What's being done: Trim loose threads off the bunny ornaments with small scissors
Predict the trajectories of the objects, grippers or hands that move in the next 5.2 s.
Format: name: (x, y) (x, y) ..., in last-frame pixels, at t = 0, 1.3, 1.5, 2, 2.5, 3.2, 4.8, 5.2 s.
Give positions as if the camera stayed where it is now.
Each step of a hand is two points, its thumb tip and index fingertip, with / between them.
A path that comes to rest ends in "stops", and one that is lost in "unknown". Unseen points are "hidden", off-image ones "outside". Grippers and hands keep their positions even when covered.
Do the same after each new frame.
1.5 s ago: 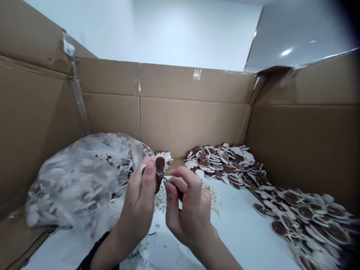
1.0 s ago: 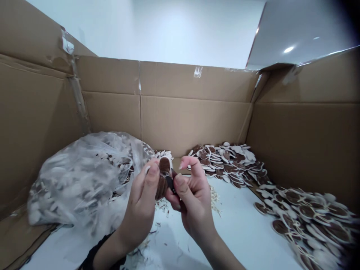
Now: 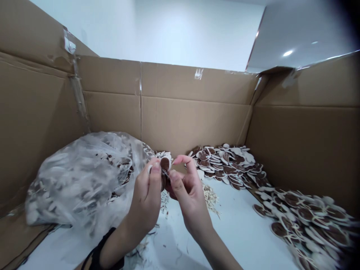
brown and white bunny ornament: (164, 171) (170, 180) (172, 173) (179, 166) (179, 166) (183, 162) (171, 169) (176, 158)
small black thread scissors: (170, 182) (199, 179) (201, 177) (192, 186) (189, 185) (184, 193) (179, 187) (184, 190)
left hand: (158, 162)/(164, 179) (157, 164)/(159, 189) (158, 166)/(168, 164) (170, 174)/(163, 183) (168, 170)/(169, 182) (149, 159)/(153, 178) (159, 165)/(155, 182) (137, 189)/(124, 214)
right hand: (171, 169)/(175, 168) (178, 169)/(182, 184) (181, 165)/(181, 179) (186, 155)/(184, 167) (186, 154)/(185, 171) (172, 168)/(177, 189) (161, 178)/(158, 182) (167, 168)/(174, 181)

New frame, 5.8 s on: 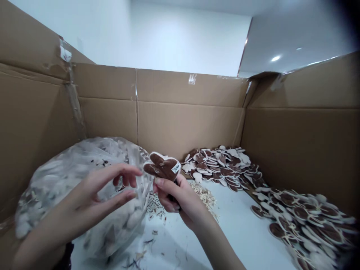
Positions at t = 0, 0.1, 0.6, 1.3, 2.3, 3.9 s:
brown and white bunny ornament: (164, 167) (162, 168) (162, 170) (164, 170) (151, 190) (123, 188)
small black thread scissors: (174, 198) (172, 200) (174, 186) (177, 203) (174, 198) (224, 170)
left hand: (135, 189)/(140, 176) (140, 181)/(143, 167) (142, 170)/(148, 179) (145, 184)/(151, 164) (160, 191)/(153, 201) (127, 179)/(122, 195)
right hand: (154, 180)/(156, 192) (152, 180)/(155, 193) (151, 182)/(158, 196) (156, 184)/(167, 198) (174, 190)/(170, 194) (205, 154)/(208, 174)

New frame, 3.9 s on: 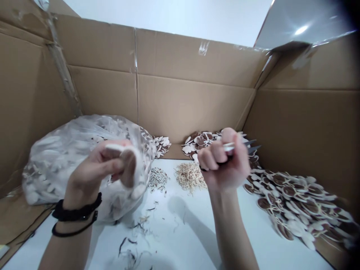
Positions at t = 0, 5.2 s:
clear plastic bag of ornaments: (87, 154) (100, 167)
left hand: (132, 154)/(126, 170) (121, 134)/(122, 135)

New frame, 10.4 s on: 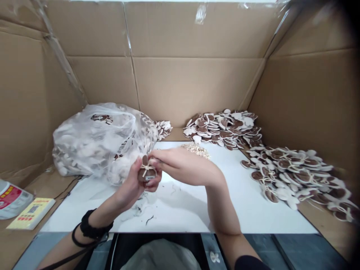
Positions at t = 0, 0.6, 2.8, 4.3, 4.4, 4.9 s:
small black thread scissors: (236, 133) (218, 123) hidden hidden hidden (150, 179)
brown and white bunny ornament with bow: (147, 171) (199, 126) (174, 135) (169, 139) (161, 145) (124, 174)
left hand: (142, 152)/(156, 170) (184, 213)/(184, 190) unknown
right hand: (152, 159)/(155, 167) (202, 113)/(203, 131) (182, 122)/(183, 138) (179, 125)/(177, 139) (168, 131)/(170, 144) (123, 160)/(129, 173)

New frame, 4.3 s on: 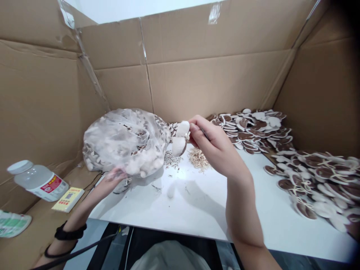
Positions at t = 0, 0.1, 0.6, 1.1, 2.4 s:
small black thread scissors: hidden hidden (163, 177) (160, 172) (172, 157)
brown and white bunny ornament with bow: (181, 139) (173, 144) (139, 170) (140, 168) (163, 138)
left hand: (128, 170)/(125, 172) (131, 174)/(128, 177) (128, 163)/(126, 166) (137, 163)/(131, 166) (138, 168)/(138, 172)
right hand: (190, 125)/(188, 138) (179, 131)/(181, 144) (139, 157)/(144, 169) (136, 163)/(148, 169) (156, 141)/(162, 147)

